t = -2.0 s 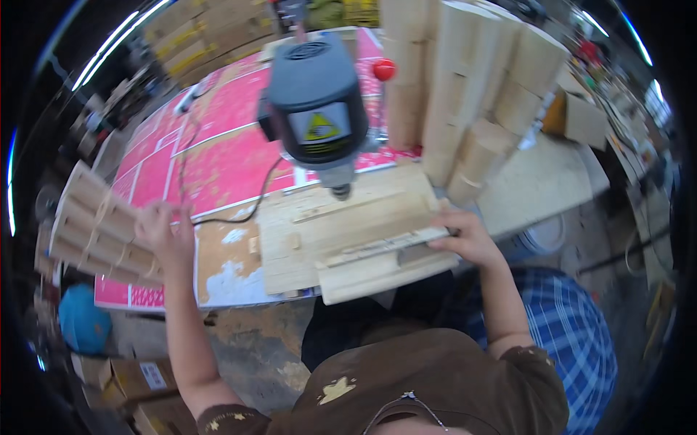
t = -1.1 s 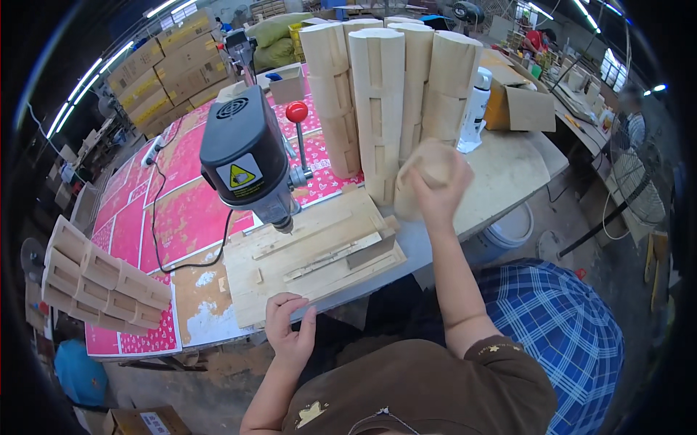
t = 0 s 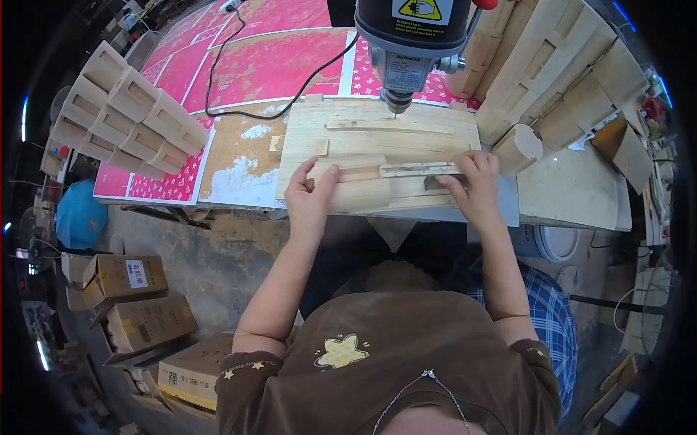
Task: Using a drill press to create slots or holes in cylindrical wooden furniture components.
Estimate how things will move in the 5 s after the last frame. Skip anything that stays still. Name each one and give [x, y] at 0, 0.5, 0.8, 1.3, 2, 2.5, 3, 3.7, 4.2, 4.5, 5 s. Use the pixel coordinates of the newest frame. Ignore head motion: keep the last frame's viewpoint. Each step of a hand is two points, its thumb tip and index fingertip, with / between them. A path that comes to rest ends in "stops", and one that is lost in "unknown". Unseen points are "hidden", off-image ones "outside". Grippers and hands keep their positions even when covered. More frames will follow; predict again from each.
slotted wooden cylinder: [351, 183] [389, 170] [392, 163] [379, 135] [379, 136] [377, 138] [400, 137] [402, 139] [403, 139] [401, 138] [309, 176]
wooden drilling jig: [408, 186] [406, 177] [404, 171] [394, 144] [406, 146] [406, 148] [423, 146] [423, 148] [426, 147] [424, 146] [408, 186]
drill press feed lever with red knob: [485, 3] [485, 3] [485, 3] [485, 3] outside [466, 138] outside [463, 136] [489, 10] [481, 11] [481, 11]
left hand: [336, 169]/[319, 158] [351, 187]/[344, 163] [374, 198]/[355, 160] [363, 166]/[344, 134] [360, 166]/[355, 142] [359, 167]/[354, 144] [378, 164]/[374, 145] [379, 166]/[375, 145] [389, 164]/[379, 144] [385, 163]/[377, 146] [293, 169]/[289, 175]
right hand: [441, 179]/[455, 161] [448, 178]/[457, 157] [449, 170]/[457, 149] [436, 140]/[444, 118] outside [449, 130]/[450, 126] outside [447, 129]/[447, 124] outside [448, 138]/[456, 125] [451, 182]/[454, 165]

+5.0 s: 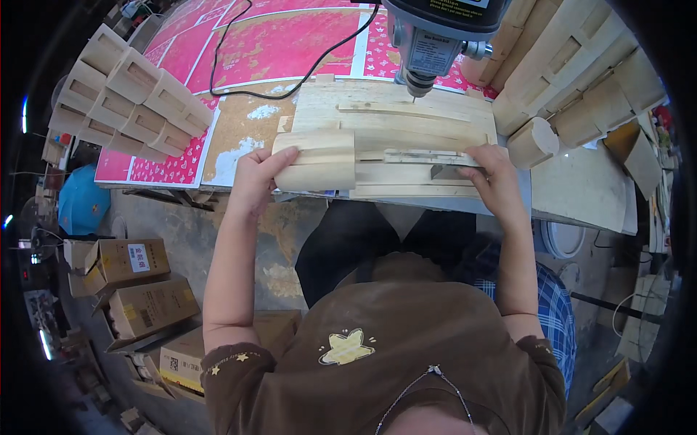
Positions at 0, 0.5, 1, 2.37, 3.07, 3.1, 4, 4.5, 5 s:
slotted wooden cylinder: [316, 161] [383, 167] [397, 121] [387, 122] [419, 125] [412, 126] [414, 125] [355, 142] [307, 170]
wooden drilling jig: [419, 174] [420, 177] [417, 132] [414, 133] [442, 136] [435, 135] [437, 134] [420, 161] [407, 176]
drill press feed lever with red knob: outside outside outside [487, 126] [539, 4] [534, 10] outside outside outside
left hand: [299, 153]/[295, 159] [356, 152]/[352, 170] [380, 156]/[363, 113] [368, 151]/[363, 126] [392, 151]/[384, 124] [390, 151]/[381, 125] [401, 148]/[391, 125] [334, 161]/[325, 142] [285, 153]/[287, 168]
right hand: [465, 171]/[468, 154] [456, 174]/[459, 154] [451, 128]/[456, 107] [474, 115]/[469, 112] outside outside/[514, 4] outside [468, 155]/[470, 138] [451, 172]/[454, 152]

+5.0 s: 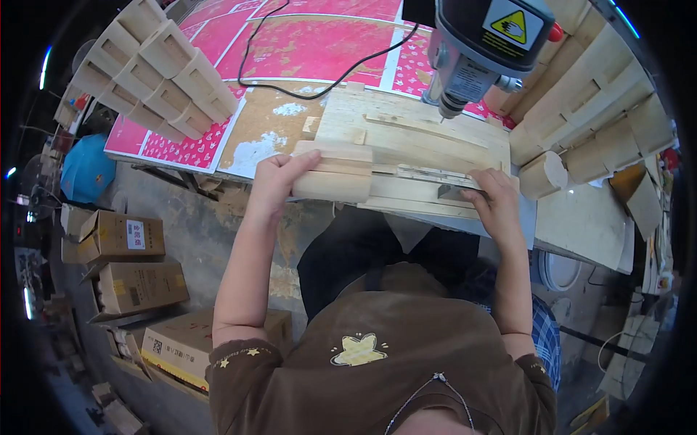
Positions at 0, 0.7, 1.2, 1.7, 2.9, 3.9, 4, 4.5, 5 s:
slotted wooden cylinder: [332, 172] [410, 181] [419, 137] [414, 135] [437, 143] [437, 143] [436, 144] [355, 137] [175, 50]
wooden drilling jig: [425, 192] [438, 191] [435, 149] [439, 149] [459, 154] [461, 154] [460, 156] [425, 185] [424, 206]
left hand: [314, 152]/[311, 167] [378, 150]/[381, 179] [400, 171]/[389, 132] [389, 163]/[388, 138] [409, 168]/[410, 137] [420, 169]/[414, 144] [418, 169]/[411, 146] [334, 146]/[329, 132] [178, 55]/[156, 47]
right hand: [467, 194]/[472, 176] [460, 195]/[466, 175] [465, 150]/[471, 132] [547, 22]/[543, 16] [540, 7]/[539, 20] [545, 10]/[538, 19] [542, 29]/[533, 31] [491, 185]/[492, 173] [478, 192]/[480, 184]

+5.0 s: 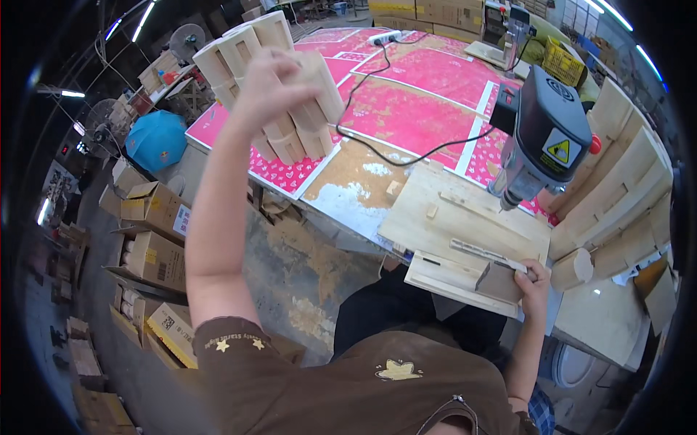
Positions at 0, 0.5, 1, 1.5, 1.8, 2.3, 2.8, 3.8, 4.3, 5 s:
slotted wooden cylinder: [311, 85] [277, 41] hidden hidden hidden [523, 262] [431, 235] [474, 219] stops
slotted wooden cylinder: [572, 269] [572, 269] [572, 269] [588, 270] [586, 274] hidden hidden hidden hidden hidden
wooden drilling jig: [470, 276] [489, 270] [505, 257] [510, 267] [510, 267] [510, 267] [486, 265] [487, 230] [493, 234] [492, 232]
drill press feed lever with red knob: [594, 145] [594, 145] [594, 145] [594, 145] [594, 145] [594, 145] [594, 145] [594, 145] [598, 144] [542, 246]
left hand: [314, 90]/[295, 73] [282, 30]/[268, 29] [406, 149]/[403, 147] [452, 270]/[450, 269] [464, 281]/[464, 278] [502, 276]/[497, 220] [427, 218]/[413, 200] [450, 237]/[453, 208] [452, 236]/[454, 217] [451, 235]/[454, 217]
right hand: [516, 274]/[519, 268] [539, 281]/[541, 273] [530, 281]/[539, 271] [572, 266]/[597, 267] [567, 268]/[595, 276] [529, 299]/[573, 264] [515, 273]/[527, 260] [509, 238]/[523, 223] [590, 120]/[583, 130] [537, 233]/[536, 227]

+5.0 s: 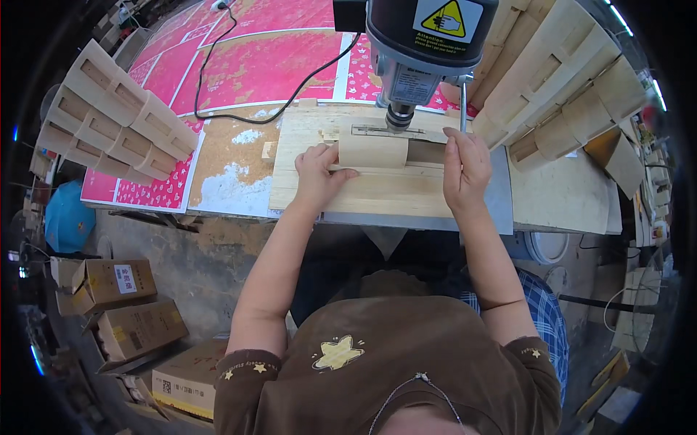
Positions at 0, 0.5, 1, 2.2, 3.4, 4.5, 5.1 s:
slotted wooden cylinder: [372, 145] [393, 148] [394, 144] [332, 176] [348, 194] [373, 145] [361, 148]
wooden drilling jig: [397, 153] [417, 157] [416, 153] [395, 183] [412, 199] [395, 155] [394, 156]
drill press feed lever with red knob: [464, 153] [501, 16] [460, 149] [496, 17] [496, 17] [496, 17] [486, 13]
left hand: [352, 174]/[347, 153] [371, 178]/[367, 148] [372, 174]/[367, 146] [319, 196]/[302, 184] [334, 174]/[323, 193] [356, 177]/[339, 145] [351, 177]/[340, 159]
right hand: [451, 140]/[447, 134] outside/[478, 2] [444, 139]/[445, 129] [446, 174]/[456, 164] [455, 194]/[460, 177] [420, 151]/[426, 132] outside

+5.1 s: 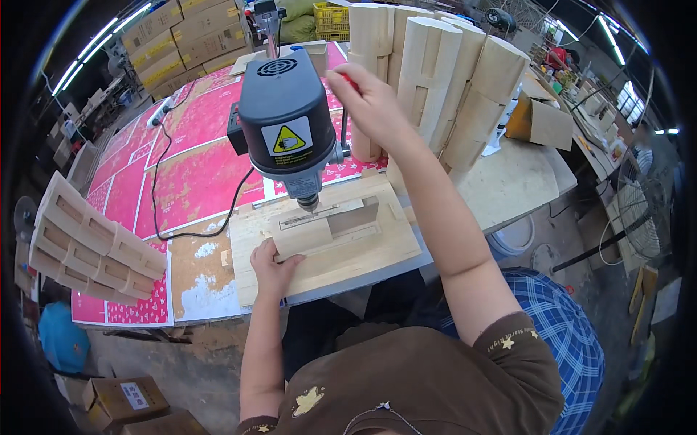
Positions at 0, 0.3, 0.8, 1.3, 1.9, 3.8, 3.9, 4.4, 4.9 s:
slotted wooden cylinder: [302, 232] [300, 233] [306, 227] [325, 223] [320, 231] [246, 276] [245, 276] [253, 282] [292, 291]
wooden drilling jig: [330, 229] [328, 230] [332, 228] [349, 223] [343, 234] [345, 261] [342, 262] [338, 263] [353, 275]
drill press feed lever with red knob: [348, 84] [362, 116] [372, 210] [358, 84] [373, 213] [350, 83] stops
left hand: [302, 259]/[288, 246] [299, 260]/[288, 250] [303, 256]/[292, 243] [317, 253]/[305, 238] [320, 251]/[306, 242] [221, 277]/[230, 275] [217, 277]/[228, 272] [214, 275]/[227, 264] [271, 284]/[273, 295]
right hand: [334, 73]/[340, 69] [337, 97]/[350, 111] [356, 205]/[354, 201] [339, 68]/[347, 78] [355, 214]/[360, 210] [382, 241]/[376, 228] [381, 241]/[375, 229] [380, 242]/[373, 229] [387, 262]/[381, 248]

